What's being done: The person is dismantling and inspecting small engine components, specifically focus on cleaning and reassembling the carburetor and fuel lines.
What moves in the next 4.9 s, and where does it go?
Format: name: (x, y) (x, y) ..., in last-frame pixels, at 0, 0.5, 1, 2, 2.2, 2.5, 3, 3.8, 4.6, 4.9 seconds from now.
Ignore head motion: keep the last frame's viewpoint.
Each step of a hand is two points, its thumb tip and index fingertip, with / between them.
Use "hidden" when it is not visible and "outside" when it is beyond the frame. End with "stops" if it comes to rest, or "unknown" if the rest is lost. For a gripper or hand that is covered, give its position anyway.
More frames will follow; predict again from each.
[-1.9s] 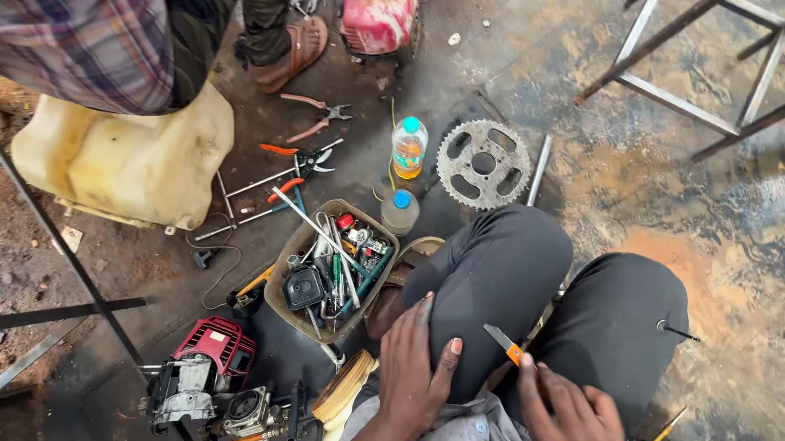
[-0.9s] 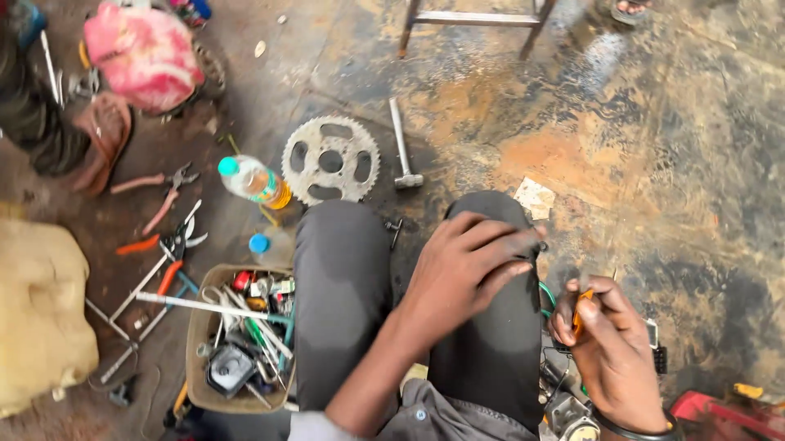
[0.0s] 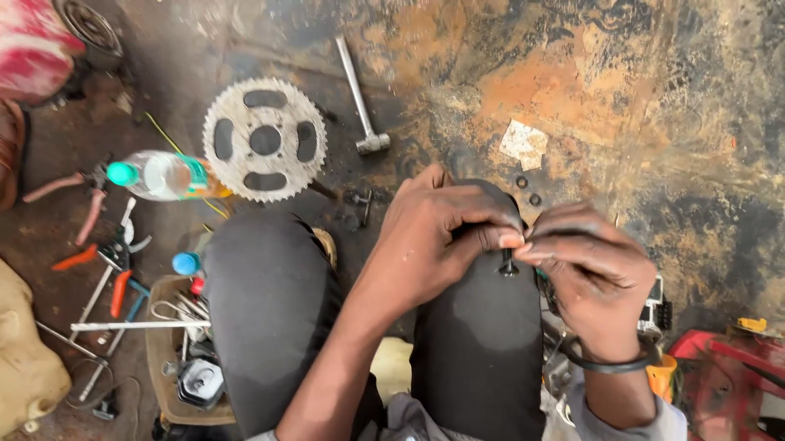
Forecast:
orange-handled utility knife: (516, 259) (503, 276) hidden hidden hidden hidden hidden (480, 302) hidden hidden
small dark engine valve: (508, 262) (503, 256) (504, 263) (483, 265) (472, 294) (472, 288) (480, 291) (479, 292) (474, 303) (482, 311)
left hand: (509, 233)/(510, 227) (514, 225)/(510, 217) (527, 238)/(512, 220) (503, 246)/(490, 226) (501, 264)/(483, 246) (506, 272)/(488, 247) (510, 268)/(492, 249) (499, 267)/(495, 252) (508, 286)/(487, 263) (510, 293)/(489, 272)
right hand: (521, 258)/(522, 250) (523, 246)/(524, 253) (538, 241)/(535, 256) (522, 257)/(508, 257) (511, 273)/(507, 269) (502, 270)/(503, 273) (524, 277)/(508, 272) (504, 291)/(503, 282) (511, 295)/(503, 292) (515, 299)/(514, 301)

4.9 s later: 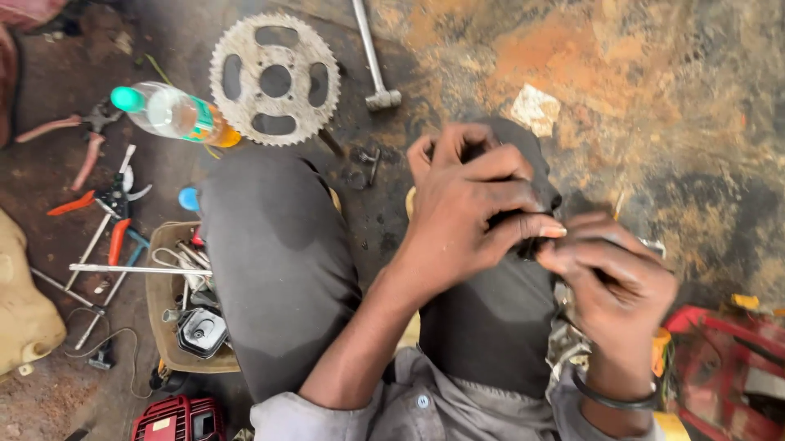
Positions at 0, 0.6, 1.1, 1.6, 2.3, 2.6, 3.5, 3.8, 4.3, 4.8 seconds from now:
left hand: (556, 234)/(534, 213) (562, 233)/(531, 210) (559, 254)/(537, 221) (560, 257)/(535, 222) (562, 248)/(531, 220) (562, 246)/(531, 221) (546, 238)/(530, 206) (539, 245)/(552, 217) (535, 233)/(539, 207) (534, 230)/(536, 203)
right hand: (552, 246)/(553, 247) (558, 255)/(556, 245) (549, 258)/(549, 248) (564, 276)/(551, 266) (559, 262)/(552, 248) (559, 273)/(547, 257) (542, 226)/(557, 227) (536, 235)/(553, 237) (537, 250)/(533, 240) (535, 248)/(536, 242)

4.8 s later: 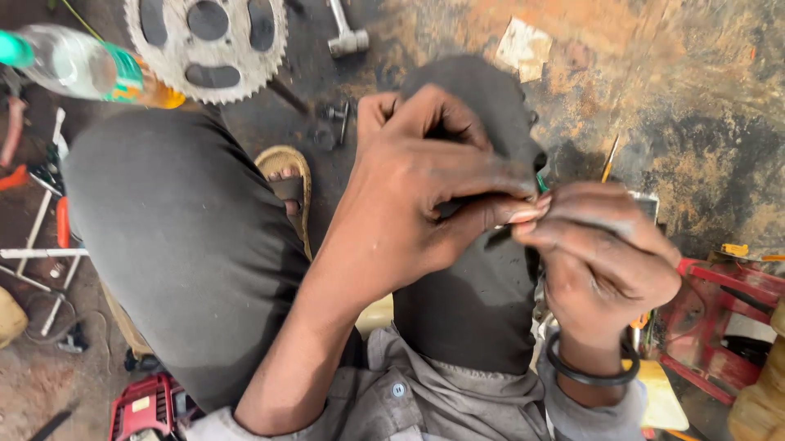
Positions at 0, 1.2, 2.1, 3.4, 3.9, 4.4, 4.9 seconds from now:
orange-handled utility knife: (499, 238) (502, 244) hidden hidden hidden (507, 269) (497, 255)
small dark engine valve: (502, 228) (498, 232) hidden hidden hidden (486, 240) (494, 238)
left hand: (522, 213)/(525, 178) (531, 209)/(516, 178) (517, 196)/(500, 179) (516, 190)/(505, 176) (511, 191)/(506, 180) (498, 213)/(506, 196) (502, 223)/(514, 200)
right hand: (525, 231)/(526, 224) (526, 227)/(528, 225) (524, 231)/(524, 229) (529, 206)/(529, 219) (534, 232)/(532, 224) (518, 248)/(521, 245) (522, 228)/(531, 223)

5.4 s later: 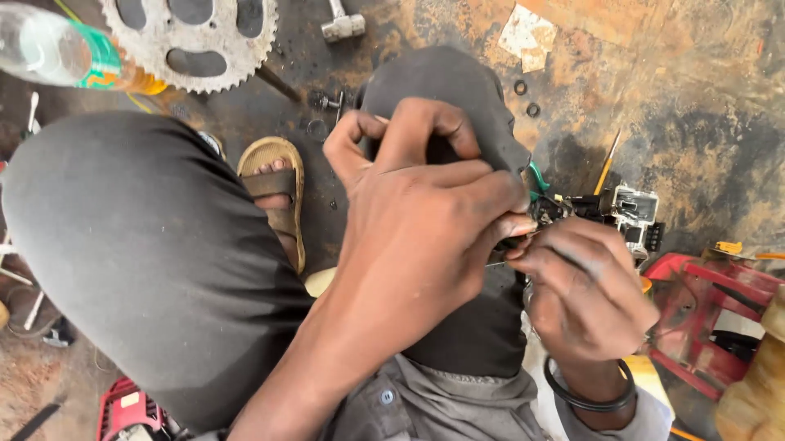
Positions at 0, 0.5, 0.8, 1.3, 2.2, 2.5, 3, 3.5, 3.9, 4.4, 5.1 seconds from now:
orange-handled utility knife: (498, 263) hidden hidden hidden hidden (536, 303) (540, 255) (503, 244) (498, 257) (509, 317) (502, 302)
small dark engine valve: hidden hidden hidden hidden hidden hidden (485, 257) (487, 257) (496, 275) (507, 310) (498, 317)
left hand: (518, 216)/(518, 202) (501, 208)/(502, 206) (494, 209)/(494, 198) (500, 224)/(492, 212) (480, 222)/(497, 217) (487, 215)/(487, 202) (470, 273)/(451, 260) (478, 268)/(461, 252) (482, 277)/(472, 258) (498, 316)/(494, 295) (498, 327)/(489, 304)
right hand: (543, 253)/(532, 242) (554, 251)/(546, 238) (544, 243)/(535, 234) (552, 271)/(536, 250) (554, 243)/(550, 241) (539, 297)/(547, 297) (558, 260)/(562, 251) (521, 244)/(531, 229) (509, 264)/(521, 243) (518, 325)/(537, 299) (514, 312)/(532, 286)

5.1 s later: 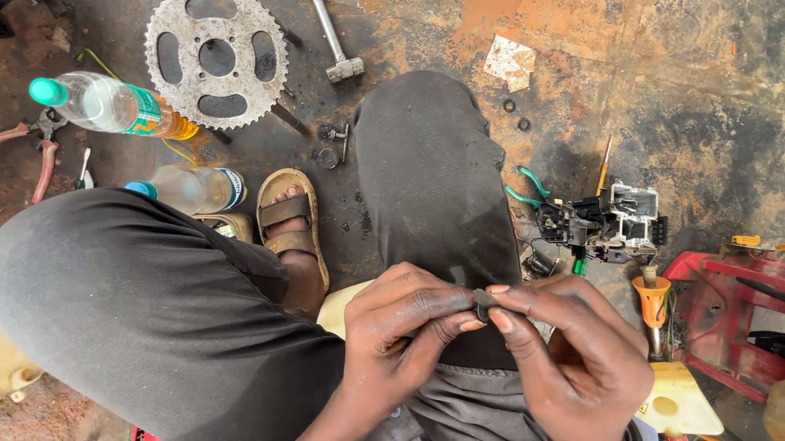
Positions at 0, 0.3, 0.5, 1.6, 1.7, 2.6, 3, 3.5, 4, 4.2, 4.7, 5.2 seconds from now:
orange-handled utility knife: (486, 300) (477, 331) (474, 347) (490, 345) (484, 369) (484, 336) (484, 358) (488, 362) (490, 363) (484, 358) (486, 353) (413, 114)
small dark engine valve: (480, 311) (474, 339) (471, 352) (473, 349) (470, 361) (483, 365) (479, 368) (480, 364) (477, 363) (477, 353) (472, 352) (397, 119)
left hand: (480, 321)/(471, 299) (474, 332)/(468, 316) (470, 342)/(467, 326) (468, 347)/(460, 334) (468, 348)/(460, 335) (480, 361)/(470, 345) (475, 366)/(467, 346) (475, 366)/(469, 344) (474, 366)/(465, 345) (473, 360)/(466, 343) (467, 358)/(461, 337) (375, 174)/(372, 148)
right hand: (498, 309)/(511, 283) (496, 337)/(508, 304) (493, 352)/(499, 320) (491, 349)/(505, 326) (496, 350)/(504, 330) (505, 337)/(514, 311) (508, 364)/(512, 342) (507, 362)/(515, 340) (509, 357)/(514, 336) (507, 359)/(513, 337) (507, 359)/(505, 340) (443, 140)/(444, 122)

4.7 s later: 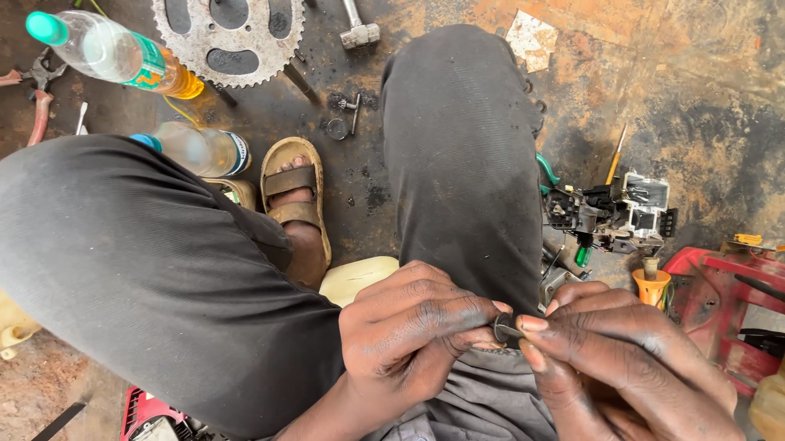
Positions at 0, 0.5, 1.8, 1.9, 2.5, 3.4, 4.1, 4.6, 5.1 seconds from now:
orange-handled utility knife: (514, 331) (480, 55) (404, 119) (394, 120) (369, 132) (369, 118) (422, 125) (413, 127) (437, 112)
small dark engine valve: (503, 328) (455, 65) (380, 116) (368, 111) (341, 119) (358, 119) (369, 101) (349, 105) (372, 141)
left hand: (497, 335)/(492, 312) (422, 128)/(421, 99) (351, 129)/(355, 96) (341, 123)/(343, 102) (325, 125)/(311, 93) (341, 132)/(335, 105) (343, 140)/(342, 83) (343, 126)/(344, 63) (376, 197)/(368, 68)
right hand: (535, 338)/(536, 318) (508, 89)/(519, 65) (413, 103)/(437, 93) (405, 104)/(429, 92) (379, 113)/(401, 103) (388, 122)/(404, 88) (409, 94)/(416, 67) (395, 103)/(397, 61) (408, 97)/(421, 57)

